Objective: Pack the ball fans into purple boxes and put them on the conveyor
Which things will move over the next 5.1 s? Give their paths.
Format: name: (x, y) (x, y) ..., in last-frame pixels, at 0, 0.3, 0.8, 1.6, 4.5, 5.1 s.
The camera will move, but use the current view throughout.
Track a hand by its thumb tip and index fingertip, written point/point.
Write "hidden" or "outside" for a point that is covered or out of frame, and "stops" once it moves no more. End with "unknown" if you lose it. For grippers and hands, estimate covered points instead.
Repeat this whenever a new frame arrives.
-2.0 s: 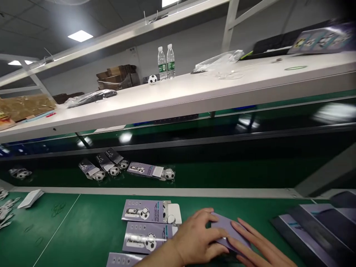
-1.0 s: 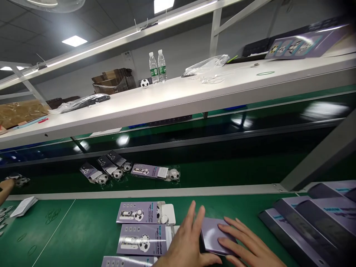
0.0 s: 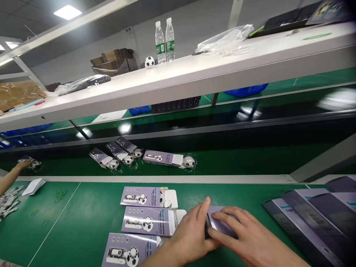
purple ball fan box: (221, 222) (225, 224) (223, 224) (223, 222) (323, 232) (323, 232)
purple ball fan box: (164, 158) (164, 158) (164, 158) (164, 158) (239, 201) (240, 205)
left hand: (219, 247)/(207, 198) (225, 247)/(209, 198) (224, 248)/(207, 199) (229, 249)/(216, 208) (230, 205)/(225, 185) (234, 218)/(236, 201)
right hand: (234, 237)/(210, 230) (243, 236)/(220, 238) (222, 238)/(208, 221) (234, 228)/(218, 227) (248, 199)/(249, 184) (247, 218)/(232, 203)

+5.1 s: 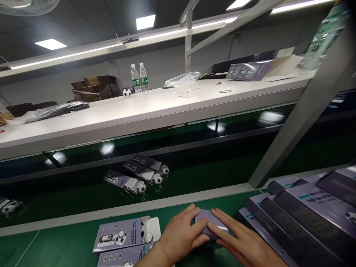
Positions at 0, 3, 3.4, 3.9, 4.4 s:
purple ball fan box: (210, 225) (260, 238) stops
purple ball fan box: (122, 181) (214, 224) (207, 238) (194, 224) (200, 231)
left hand: (209, 240)/(209, 221) (200, 229)/(193, 210) (205, 265)/(200, 232) (206, 245)/(207, 230) (207, 261)/(213, 240)

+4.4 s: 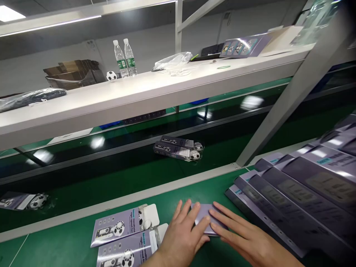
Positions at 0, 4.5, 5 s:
purple ball fan box: (174, 151) (174, 210) (174, 213)
left hand: (205, 238)/(209, 218) (165, 205)/(162, 194) (175, 226)/(172, 204)

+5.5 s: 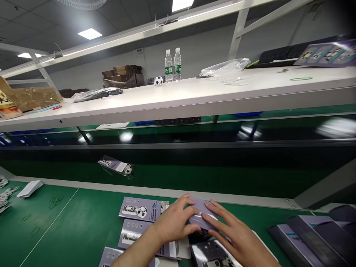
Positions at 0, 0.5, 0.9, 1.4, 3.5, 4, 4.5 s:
purple ball fan box: (201, 215) (203, 216) (203, 215) (203, 217) hidden outside outside
purple ball fan box: (214, 254) (214, 254) (214, 254) (214, 254) (237, 244) (247, 262) outside
left hand: (202, 232)/(202, 213) (201, 224)/(204, 215) (202, 225)/(206, 215) (194, 224)/(203, 215) outside/(210, 225) (210, 241)/(213, 235) outside/(229, 237)
right hand: (211, 228)/(200, 214) (216, 227)/(203, 216) (218, 228)/(204, 214) (222, 231)/(205, 219) unknown

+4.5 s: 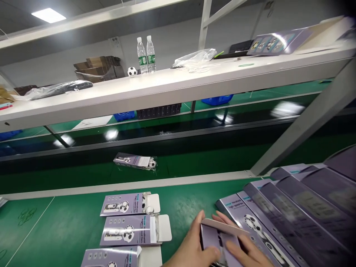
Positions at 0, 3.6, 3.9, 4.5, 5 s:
purple ball fan box: (220, 243) (229, 206) stops
purple ball fan box: (133, 161) hidden (213, 217) (209, 227) (217, 230)

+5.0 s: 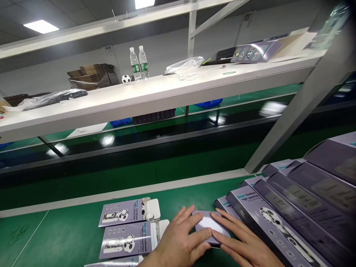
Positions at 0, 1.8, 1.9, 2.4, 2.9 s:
purple ball fan box: (117, 263) outside outside outside (205, 245)
left hand: (210, 247)/(211, 231) outside/(142, 262) outside/(141, 266) unknown

